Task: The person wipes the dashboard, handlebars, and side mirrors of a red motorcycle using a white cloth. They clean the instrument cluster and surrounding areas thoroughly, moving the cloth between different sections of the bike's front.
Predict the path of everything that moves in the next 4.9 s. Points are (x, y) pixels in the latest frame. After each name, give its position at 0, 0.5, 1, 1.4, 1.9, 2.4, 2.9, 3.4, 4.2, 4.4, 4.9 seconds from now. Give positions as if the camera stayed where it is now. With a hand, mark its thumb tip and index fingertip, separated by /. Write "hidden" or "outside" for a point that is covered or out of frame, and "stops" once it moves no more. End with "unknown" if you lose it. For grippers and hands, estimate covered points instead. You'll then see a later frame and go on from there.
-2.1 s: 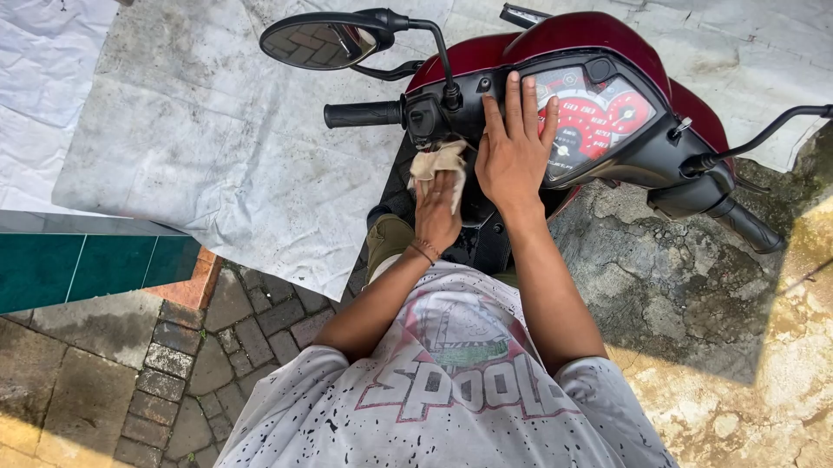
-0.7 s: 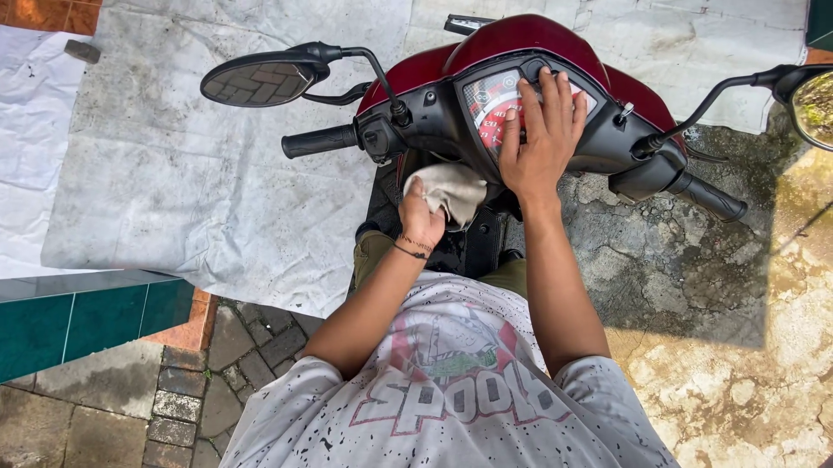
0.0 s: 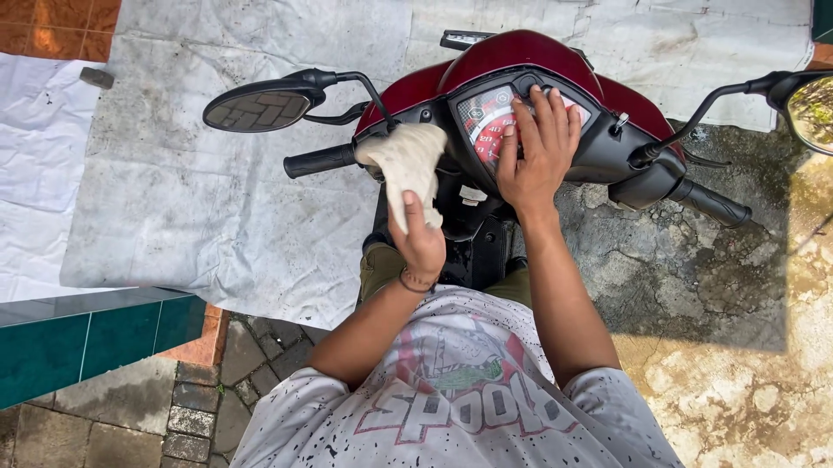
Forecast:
off-white cleaning cloth: (406, 162) (448, 135) (406, 117) (452, 156) (401, 126) (477, 184) (514, 275) (589, 156) (573, 166) (533, 209) (567, 90)
left hand: (410, 198)/(398, 167) (485, 189)/(466, 152) (450, 162)/(427, 129) (494, 209)/(478, 174) (455, 164)/(427, 134) (488, 232)/(486, 203) (528, 252)/(547, 213) (543, 136)/(555, 103) (546, 141)/(561, 109) (547, 148)/(559, 112) (500, 75)/(495, 34)
right hand: (508, 123)/(512, 99) (508, 122)/(510, 99) (509, 127)/(514, 103) (512, 124)/(515, 106) (513, 119)/(513, 103) (517, 150)/(515, 131) (511, 264)/(513, 259) (567, 169)/(602, 141) (573, 166)/(573, 145) (528, 206)/(538, 185) (541, 109)/(566, 71)

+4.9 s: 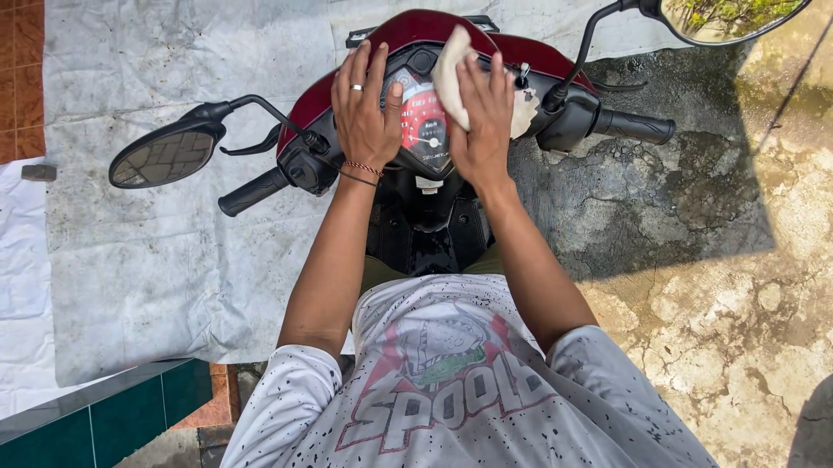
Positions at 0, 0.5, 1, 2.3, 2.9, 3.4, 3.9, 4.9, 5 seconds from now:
off-white cleaning cloth: (469, 81) (484, 172) (455, 98) (455, 184) (440, 131) (449, 67) (433, 159) (430, 154) (424, 163)
left hand: (396, 84)/(383, 46) (393, 87)/(383, 55) (396, 93)/(384, 58) (375, 112)/(376, 66) (353, 120)/(350, 66) (339, 123)/(350, 72) (329, 125)/(346, 75) (328, 128)/(355, 86) (324, 126)/(352, 85)
right hand: (451, 104)/(460, 64) (487, 154)/(479, 142) (453, 87)/(493, 62) (464, 192)/(445, 163) (400, 175)/(374, 138) (463, 80)/(459, 27) (415, 207)/(381, 188) (397, 202)/(374, 176) (414, 207)/(385, 190)

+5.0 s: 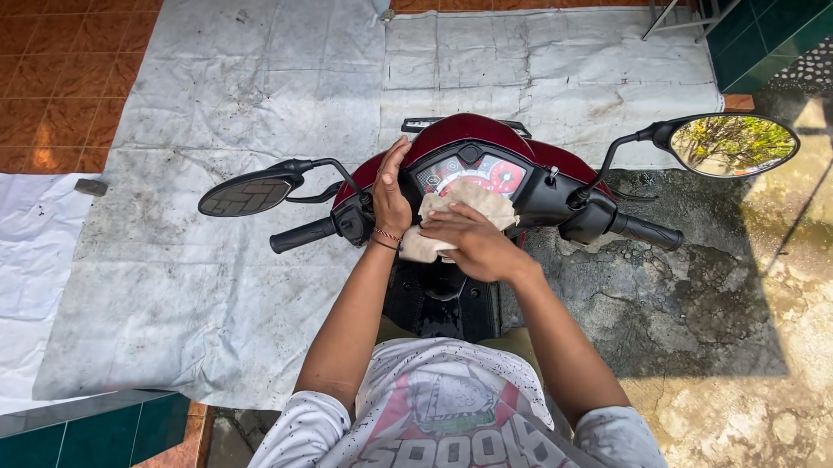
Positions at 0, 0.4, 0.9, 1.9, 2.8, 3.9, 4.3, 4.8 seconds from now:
off-white cleaning cloth: (462, 214) (453, 81) (463, 214) (470, 254) (496, 236) (486, 283) (559, 175) (506, 261)
left hand: (383, 171)/(411, 141) (376, 164)/(381, 127) (443, 182)/(429, 146) (441, 169)/(427, 143) (443, 170)/(430, 146) (488, 168)/(471, 139) (496, 167)/(480, 136) (496, 165)/(481, 133)
right hand: (447, 252)/(423, 232) (450, 123)/(450, 82) (445, 256)/(436, 228) (473, 279)/(476, 247) (478, 255)/(495, 228) (503, 274)/(499, 255) (532, 183)/(559, 155) (506, 265)/(517, 252)

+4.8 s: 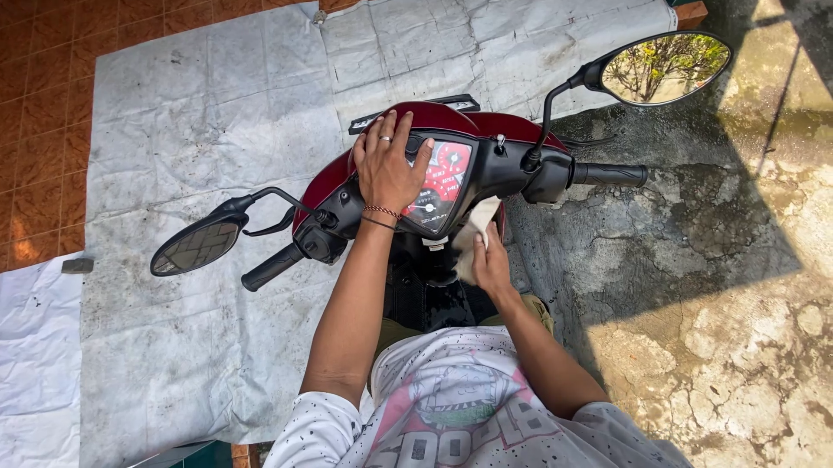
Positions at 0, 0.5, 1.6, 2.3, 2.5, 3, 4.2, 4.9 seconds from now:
off-white cleaning cloth: (476, 231) (489, 108) (467, 157) (471, 103) (442, 138) (419, 236) (382, 186) (346, 160)
left hand: (431, 142)/(409, 115) (426, 140)/(402, 113) (418, 141)/(398, 116) (371, 151)/(365, 127) (363, 146)/(363, 129) (337, 166)/(364, 135) (416, 225)/(386, 172) (387, 172)/(345, 138)
right hand: (476, 236)/(485, 220) (484, 140)/(502, 100) (451, 181)/(467, 145) (479, 129)/(488, 89) (396, 151)/(397, 113) (435, 251)/(412, 228) (429, 145)/(431, 118) (433, 138)/(436, 112)

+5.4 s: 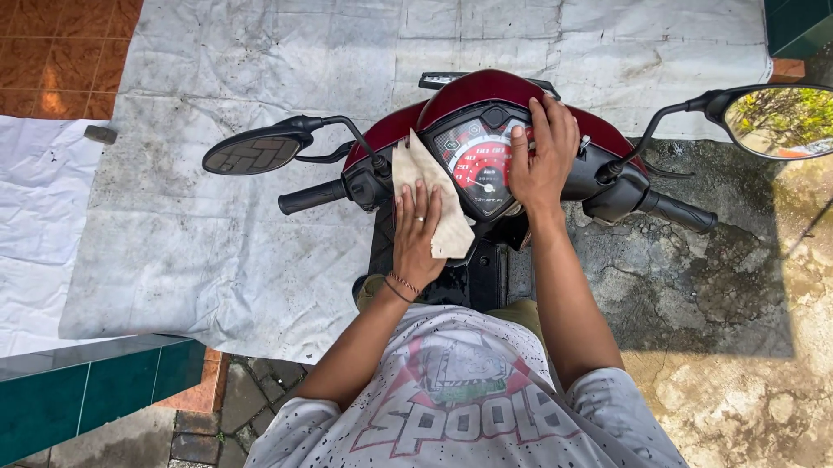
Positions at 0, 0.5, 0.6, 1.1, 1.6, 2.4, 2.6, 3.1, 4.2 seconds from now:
off-white cleaning cloth: (428, 195) (415, 127) (434, 138) (443, 210) (440, 128) (410, 204) (430, 102) (490, 214) (518, 180)
left hand: (445, 243)/(438, 185) (433, 155)/(419, 97) (439, 166)/(432, 111) (459, 251)/(450, 196) (464, 148)/(442, 99) (384, 212)/(402, 181) (463, 139)/(449, 95) (494, 269)/(505, 214) (502, 244)/(531, 206)
right hand: (516, 126)/(531, 97) (481, 129)/(491, 98) (482, 128)/(491, 99) (477, 130)/(487, 107) (564, 130)/(558, 100) (522, 138)/(520, 120) (544, 145)/(551, 111) (571, 177)/(571, 118) (551, 210)/(554, 174)

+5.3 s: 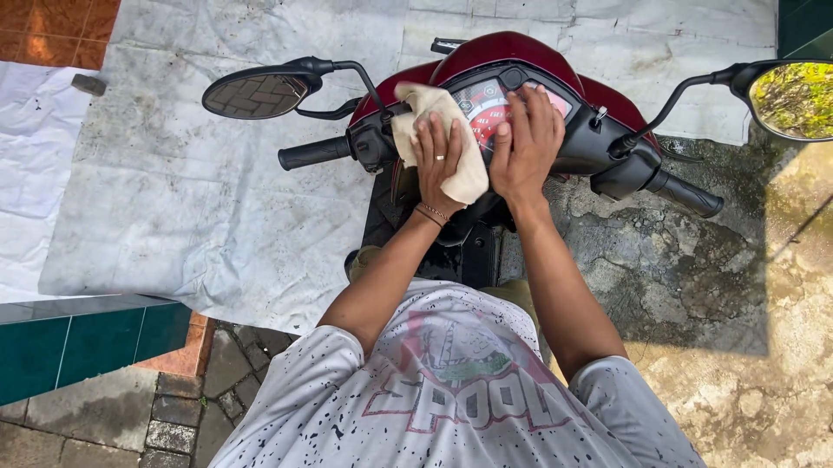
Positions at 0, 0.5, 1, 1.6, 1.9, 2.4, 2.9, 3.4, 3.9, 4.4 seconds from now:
off-white cleaning cloth: (442, 140) (445, 210) (448, 96) (425, 165) (445, 82) (442, 170) (404, 72) (465, 193) (491, 264) (604, 186)
left hand: (470, 157)/(455, 122) (428, 206)/(454, 185) (453, 144)/(448, 71) (404, 164)/(433, 152) (449, 98)/(426, 49) (454, 216)/(452, 161) (458, 100)/(433, 55) (482, 221)/(470, 179) (510, 276)/(475, 283) (516, 119)/(515, 84)
right hand: (500, 120)/(509, 94) (498, 131)/(501, 100) (501, 130)/(506, 100) (497, 128)/(504, 100) (503, 121)/(507, 100) (493, 135)/(498, 109) (491, 138)/(496, 112) (504, 150)/(508, 118) (522, 292)/(502, 229) (576, 202)/(571, 193)

